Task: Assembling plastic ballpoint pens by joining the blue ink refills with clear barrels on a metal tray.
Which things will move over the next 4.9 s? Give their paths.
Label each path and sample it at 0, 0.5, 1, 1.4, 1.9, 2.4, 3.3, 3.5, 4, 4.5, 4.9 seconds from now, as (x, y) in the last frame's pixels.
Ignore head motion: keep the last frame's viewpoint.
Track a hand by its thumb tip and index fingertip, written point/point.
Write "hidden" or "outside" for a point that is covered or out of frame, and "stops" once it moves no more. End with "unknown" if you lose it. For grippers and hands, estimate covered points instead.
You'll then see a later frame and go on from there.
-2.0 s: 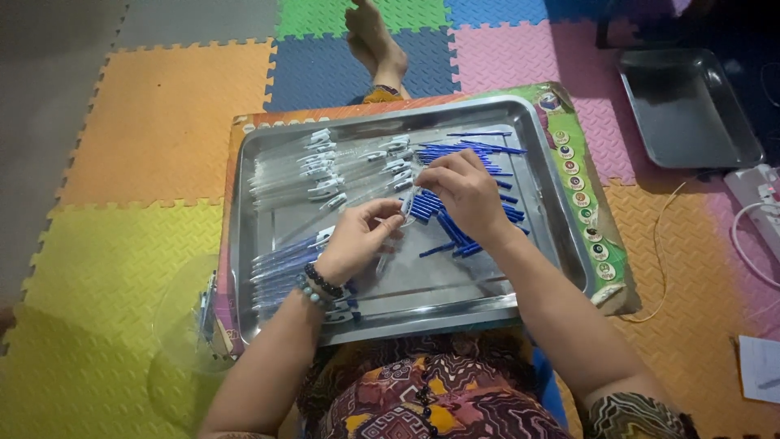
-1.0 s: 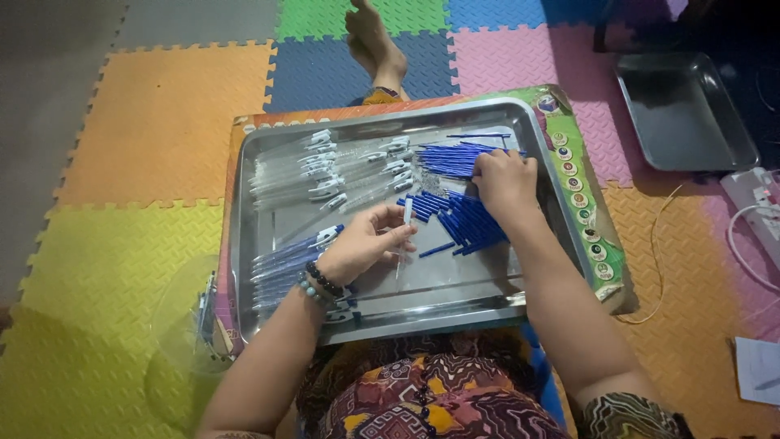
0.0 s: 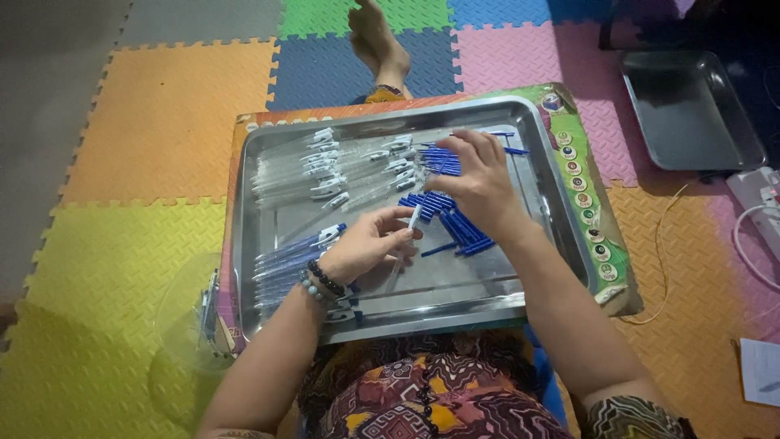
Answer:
clear pen barrel with white clip: (406, 241) (398, 227) (403, 237) (405, 240) (410, 249) (410, 246) (409, 249) (409, 246) (316, 214) (311, 224) (306, 227)
short blue pen plunger: (439, 249) (439, 250) (434, 177) (426, 194) (428, 197) (424, 200) (421, 205) (421, 202) hidden hidden hidden
left hand: (409, 233)/(417, 213) (400, 214)/(402, 191) (406, 223)/(409, 195) (409, 228)/(413, 197) (413, 236)/(423, 213) (412, 234)/(423, 215) (410, 233)/(423, 213) (411, 231)/(422, 212) (324, 218)/(331, 202) (311, 221)/(315, 212) (317, 223)/(319, 210)
right hand: (430, 176)/(427, 180) (440, 254)/(443, 237) (438, 183)/(438, 174) (433, 191)/(431, 188) (434, 179)/(435, 174) (427, 190)/(426, 186) (423, 203)/(424, 205) (424, 200)/(424, 199) (435, 184)/(435, 177) (390, 208)/(386, 207) (392, 204)/(393, 203)

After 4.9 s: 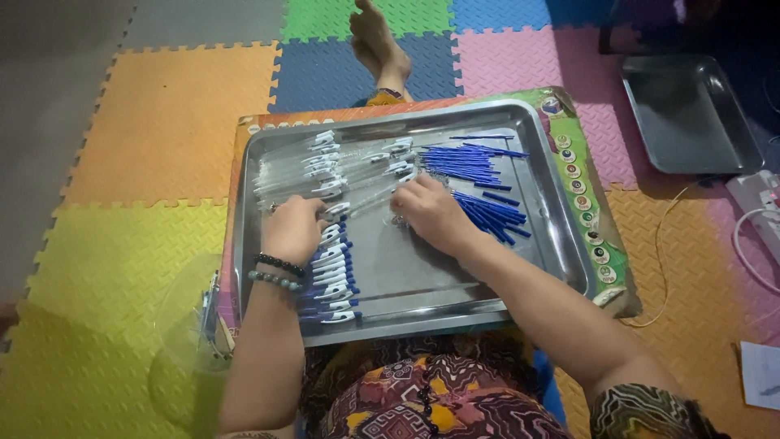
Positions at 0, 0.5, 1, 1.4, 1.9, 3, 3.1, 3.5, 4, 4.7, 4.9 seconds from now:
clear pen barrel with white clip: (317, 216) (397, 230) (398, 230) (399, 228) (395, 230) (398, 232) (398, 232) (400, 242) (393, 223) (399, 234) (401, 239)
short blue pen plunger: hidden hidden hidden hidden hidden hidden hidden hidden (418, 223) (426, 185) (428, 191)
left hand: (319, 224)/(321, 212) (405, 228)/(406, 203) (404, 229)/(406, 204) (402, 227)/(404, 202) (401, 223)/(407, 202) (403, 229)/(413, 209) (403, 230)/(414, 209) (404, 236)/(417, 214) (393, 214)/(399, 189) (400, 226)/(407, 191) (403, 232)/(414, 200)
right hand: (394, 206)/(395, 204) (431, 177)/(433, 166) (420, 189)/(424, 182) (423, 189)/(423, 186) (458, 169)/(455, 162) (449, 167)/(443, 166) (450, 168)/(443, 168) (428, 192)/(420, 192) (424, 230)/(429, 222) (434, 186)/(427, 182) (438, 185)/(427, 186)

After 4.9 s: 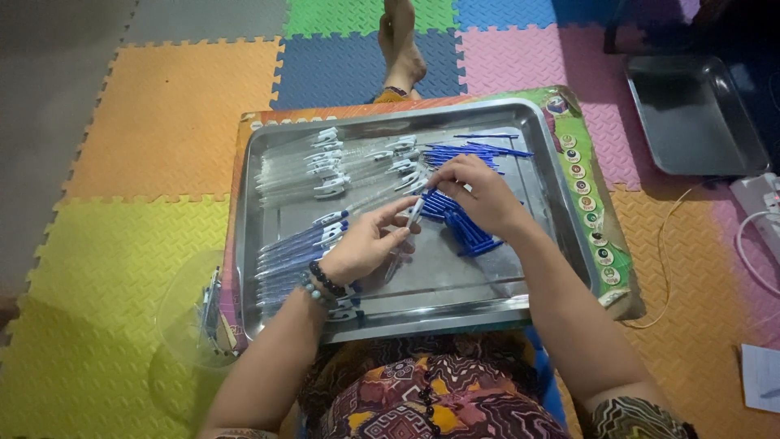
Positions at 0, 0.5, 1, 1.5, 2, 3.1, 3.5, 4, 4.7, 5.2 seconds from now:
clear pen barrel with white clip: (403, 237) (408, 239) (406, 237) (405, 239) (404, 238) (280, 229) stops
clear pen barrel with white clip: hidden hidden hidden hidden hidden (382, 194) (373, 192) (394, 205) (410, 214) (410, 215)
left hand: (406, 230)/(417, 197) (408, 233)/(421, 203) (408, 228)/(420, 204) (406, 230)/(418, 206) (407, 229)/(419, 208) (379, 206)/(391, 200) (365, 203)/(373, 191) (400, 213)/(397, 189) (408, 232)/(414, 209) (405, 231)/(413, 207)
right hand: (442, 183)/(430, 184) (444, 179)/(441, 171) (438, 191)/(430, 185) (433, 197)/(425, 192) (432, 196)/(428, 196) (449, 192)/(448, 186) (443, 184)/(442, 180) (434, 174)/(432, 170) (435, 171)/(442, 163) (435, 171)/(440, 165)

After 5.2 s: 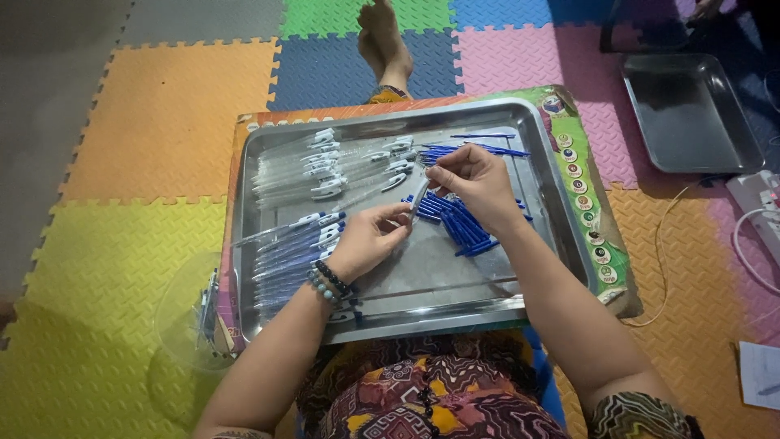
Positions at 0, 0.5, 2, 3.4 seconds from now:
clear pen barrel with white clip: (408, 215) (409, 214) (397, 225) (403, 231)
right hand: (434, 170)/(439, 164) (431, 174)/(432, 172) (439, 181)/(438, 177) (430, 191)/(428, 191)

